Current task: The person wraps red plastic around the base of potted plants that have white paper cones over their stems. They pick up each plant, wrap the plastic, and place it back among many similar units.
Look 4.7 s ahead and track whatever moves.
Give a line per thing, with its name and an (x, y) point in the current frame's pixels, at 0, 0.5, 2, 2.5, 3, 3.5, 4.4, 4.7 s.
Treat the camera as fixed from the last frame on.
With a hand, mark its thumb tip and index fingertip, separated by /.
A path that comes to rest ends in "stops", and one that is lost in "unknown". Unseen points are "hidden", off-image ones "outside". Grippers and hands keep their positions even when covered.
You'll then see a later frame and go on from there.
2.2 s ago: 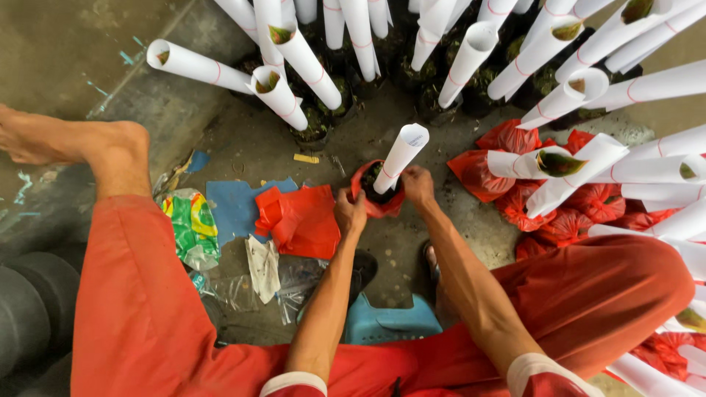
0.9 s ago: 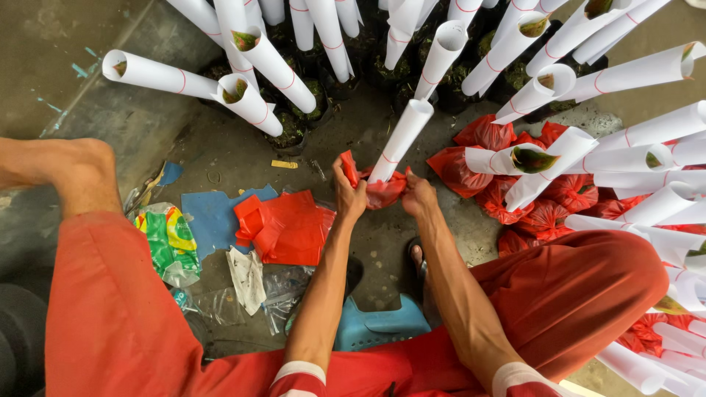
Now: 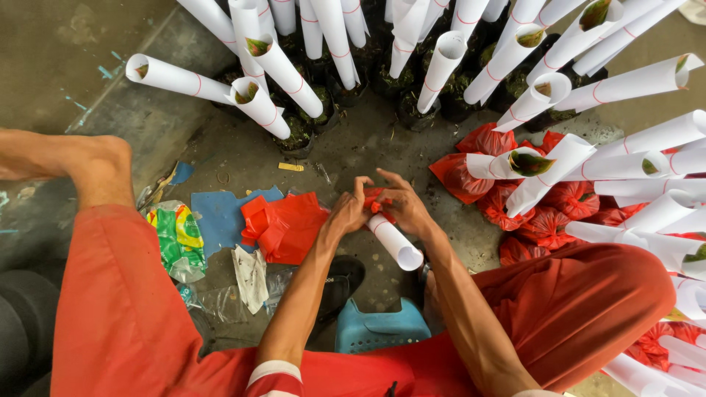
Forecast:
potted plant in white paper cone: (388, 236) (392, 245) (388, 182) (384, 222) (392, 247) (375, 242) (391, 219) (403, 212)
left hand: (377, 208)/(368, 177) (376, 214)/(368, 182) (366, 182)/(372, 188) (374, 201)/(370, 190) (380, 212)/(369, 189) (380, 205)/(369, 197) (376, 202)/(373, 199) (365, 202)/(362, 193)
right hand: (381, 207)/(375, 202) (381, 201)/(383, 201) (400, 182)/(396, 190) (386, 204)/(383, 199) (388, 204)/(389, 201) (387, 204)/(384, 204) (395, 198)/(394, 198) (380, 231)/(395, 196)

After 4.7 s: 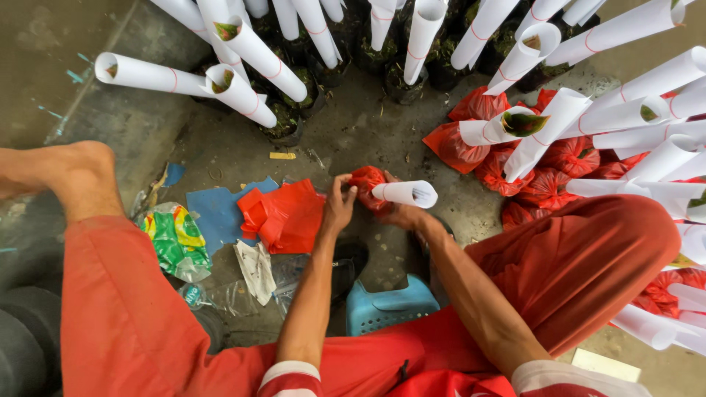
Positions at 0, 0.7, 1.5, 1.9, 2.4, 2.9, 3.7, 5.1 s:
potted plant in white paper cone: (395, 193) (429, 29) (547, 286) (591, 321) stops
red plastic bag: (367, 185) (386, 64) (511, 256) (562, 293) (562, 293) hidden hidden hidden
red plastic bag: (264, 215) (279, 209) (313, 158) (339, 138) (313, 177) (318, 187) (324, 210) (331, 188)
left hand: (356, 186)/(352, 178) (291, 220)/(283, 217) (293, 169)/(300, 172) (315, 146)/(323, 142) (296, 178)/(303, 188) (281, 199)/(291, 191) (334, 182)/(332, 189) (302, 199)/(285, 183)
right hand: (374, 215)/(386, 178) (395, 109)/(403, 39) (494, 267)/(524, 268) (501, 201)/(498, 199) (317, 185)/(316, 188) (351, 172)/(334, 169) (334, 199)/(338, 197) (373, 169)/(374, 169)

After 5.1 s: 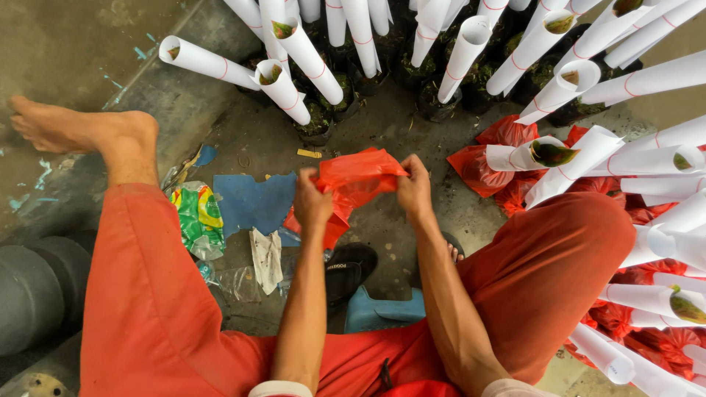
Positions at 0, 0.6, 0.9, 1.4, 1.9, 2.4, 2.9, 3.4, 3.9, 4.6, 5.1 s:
potted plant in white paper cone: (458, 66) (458, 66) (458, 66) (461, 66) (415, 113) (380, 151) (363, 170) (375, 161) (383, 144) (359, 182) (370, 244)
red plastic bag: (360, 176) (367, 183) (384, 174) (383, 165) (368, 173) (373, 175) (371, 172) (376, 183) (381, 178) (378, 179) (378, 194)
left hand: (325, 187)/(312, 169) (341, 174)/(335, 177) (362, 176)/(361, 168) (367, 182)/(361, 161) (377, 191)/(355, 155) (371, 192)/(347, 149) (363, 186)/(343, 156) (339, 172)/(332, 164) (357, 156)/(353, 149) (375, 172)/(360, 152) (377, 206)/(358, 159)
right hand: (398, 168)/(399, 169) (396, 177)/(400, 167) (391, 153)/(409, 140) (441, 115)/(437, 113) (417, 164)/(409, 169) (395, 177)/(389, 180) (399, 165)/(400, 172) (416, 155)/(419, 152) (404, 149)/(404, 147) (378, 169)/(369, 165) (382, 209)/(383, 205)

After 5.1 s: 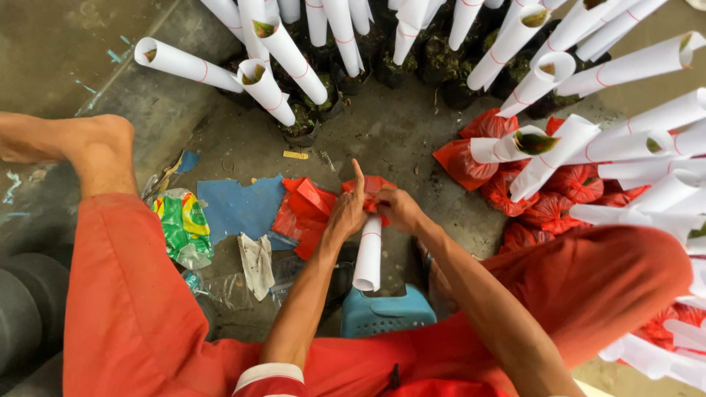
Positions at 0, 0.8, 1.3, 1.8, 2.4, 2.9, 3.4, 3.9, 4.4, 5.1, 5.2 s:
potted plant in white paper cone: (368, 245) (384, 257) (373, 221) (377, 153) (381, 176) (382, 202) (394, 211) (386, 218) (387, 193) (400, 117) (439, 82)
red plastic bag: (372, 194) (369, 193) (379, 185) (375, 183) (385, 161) (376, 176) (377, 173) (388, 185) (385, 175) (373, 157) (377, 133)
left hand: (371, 206)/(350, 159) (372, 215)/(370, 184) (377, 189)/(376, 184) (358, 167)/(353, 167) (369, 159)/(373, 160) (376, 174)/(364, 141) (381, 175)/(369, 156) (387, 180)/(387, 171) (381, 171)/(376, 169) (340, 155)/(344, 150) (323, 154)/(324, 151)
right hand: (377, 209)/(377, 205) (378, 213)/(372, 206) (386, 178)/(379, 187) (387, 168)/(394, 170) (391, 156)/(391, 159) (384, 178)/(380, 173) (385, 171)/(385, 170) (393, 176)/(389, 177) (393, 170)/(391, 168) (369, 178)/(384, 140) (374, 156)/(395, 115)

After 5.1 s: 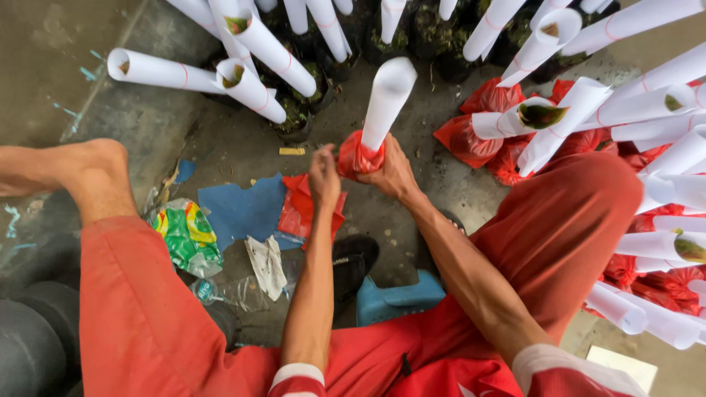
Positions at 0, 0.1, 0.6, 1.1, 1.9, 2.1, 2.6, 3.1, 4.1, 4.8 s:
potted plant in white paper cone: (381, 116) (413, 81) (699, 154) (546, 210) (578, 243) (578, 243) hidden hidden hidden hidden
red plastic bag: (360, 156) (359, 132) (519, 129) (503, 204) hidden hidden hidden hidden hidden hidden
red plastic bag: (298, 205) (298, 205) (305, 202) (333, 154) (319, 126) (297, 140) (328, 193) (291, 212) (317, 197) (301, 178)
folded red plastic strip: hidden hidden hidden hidden (356, 161) (337, 172) (238, 236) (249, 231) stops
left hand: (326, 155)/(331, 149) (309, 154)/(311, 151) (320, 205)/(315, 204) (311, 155)/(313, 161) (290, 125)/(299, 122) (290, 143)/(301, 146) (242, 229)/(230, 242) (312, 178)/(301, 188) (330, 187)/(328, 185) (303, 191)/(289, 178)
right hand: (358, 177)/(370, 136) (358, 157)/(378, 112) (504, 169)/(540, 134) (490, 215)/(528, 215) (350, 152)/(351, 110) (321, 157)/(331, 153) (355, 163)/(355, 170) (336, 176)/(324, 179) (342, 171)/(351, 180) (344, 162)/(344, 165)

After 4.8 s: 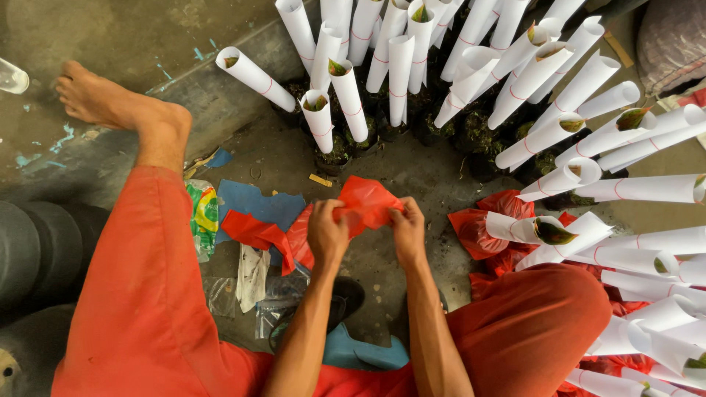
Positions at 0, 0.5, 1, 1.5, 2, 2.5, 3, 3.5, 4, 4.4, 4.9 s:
potted plant in white paper cone: (321, 128) (321, 128) (321, 128) (399, 155) (400, 175) (363, 192) (389, 208) (384, 188) (396, 211) (404, 190) (421, 197)
red plastic bag: (366, 204) (371, 219) (368, 228) (374, 221) (367, 230) (387, 209) (371, 222) (384, 217) (377, 216) (399, 217) (388, 212)
left hand: (345, 217)/(336, 201) (346, 216)/(339, 197) (367, 232)/(364, 216) (359, 233)/(352, 212) (370, 244)/(352, 209) (373, 229)/(362, 196) (366, 225)/(347, 215) (364, 204)/(356, 207) (387, 237)/(382, 228) (388, 206)/(390, 203) (395, 214)/(400, 206)
right hand: (392, 204)/(391, 206) (401, 208)/(399, 208) (350, 159)/(350, 168) (393, 175)/(383, 177) (395, 224)/(391, 230) (392, 223)/(387, 234) (414, 204)/(415, 202) (417, 199)/(421, 200) (407, 214)/(408, 214) (410, 202)/(409, 200) (412, 219)/(410, 215)

